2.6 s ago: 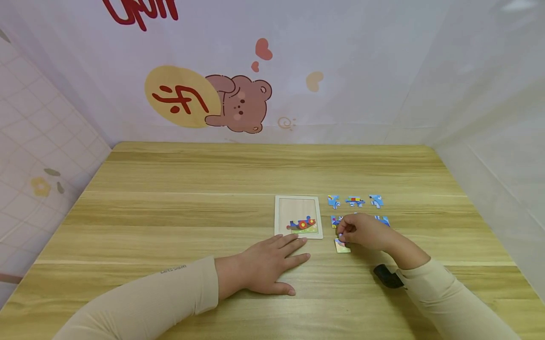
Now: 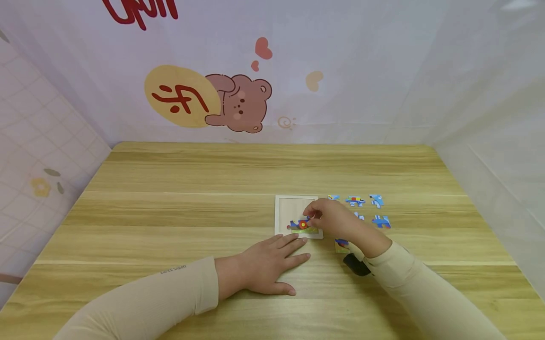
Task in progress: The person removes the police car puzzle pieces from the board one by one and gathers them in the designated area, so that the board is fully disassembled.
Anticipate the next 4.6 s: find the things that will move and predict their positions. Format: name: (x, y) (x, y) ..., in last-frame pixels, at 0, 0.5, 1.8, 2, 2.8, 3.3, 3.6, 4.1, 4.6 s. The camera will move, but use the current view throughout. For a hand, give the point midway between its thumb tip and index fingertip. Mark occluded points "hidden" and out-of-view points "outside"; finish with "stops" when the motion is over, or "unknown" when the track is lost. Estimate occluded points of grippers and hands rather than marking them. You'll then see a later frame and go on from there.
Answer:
red and blue edge puzzle piece: (297, 227) (297, 227) (297, 226) (297, 226) (299, 224) (316, 220) (328, 221) (344, 225) (355, 234)
right hand: (308, 222) (300, 223) (297, 225) (297, 225) (300, 221) (318, 217) (330, 217) (346, 223) (358, 231)

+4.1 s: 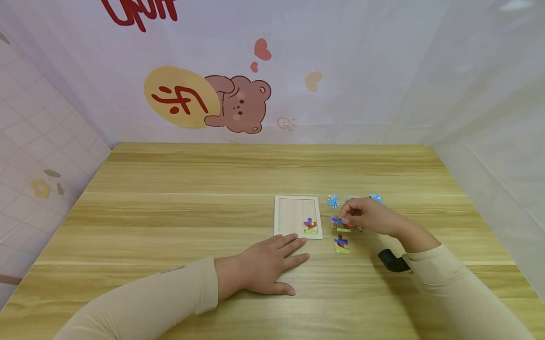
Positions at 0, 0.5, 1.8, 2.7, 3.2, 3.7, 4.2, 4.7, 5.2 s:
red and blue edge puzzle piece: (343, 225) (354, 234) (363, 244) (363, 245) (361, 249) stops
right hand: (345, 223) (357, 231) (362, 242) (360, 245) (359, 247) (357, 231) (338, 215) (319, 221) (310, 226)

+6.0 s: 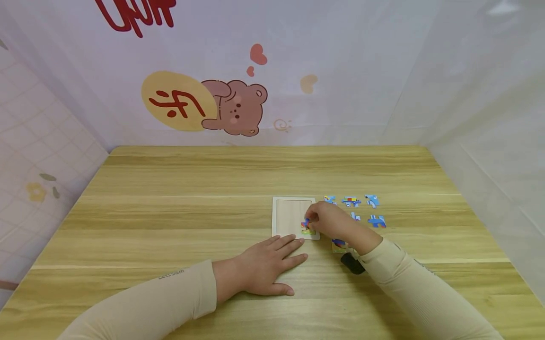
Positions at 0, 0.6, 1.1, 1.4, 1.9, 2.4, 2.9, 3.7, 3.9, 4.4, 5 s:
red and green corner puzzle piece: (307, 227) (305, 229) (307, 226) (318, 220) (338, 219) (359, 227) (375, 238) (385, 246) stops
right hand: (309, 226) (307, 227) (310, 224) (321, 218) (342, 217) (363, 223) (377, 233) (386, 244) stops

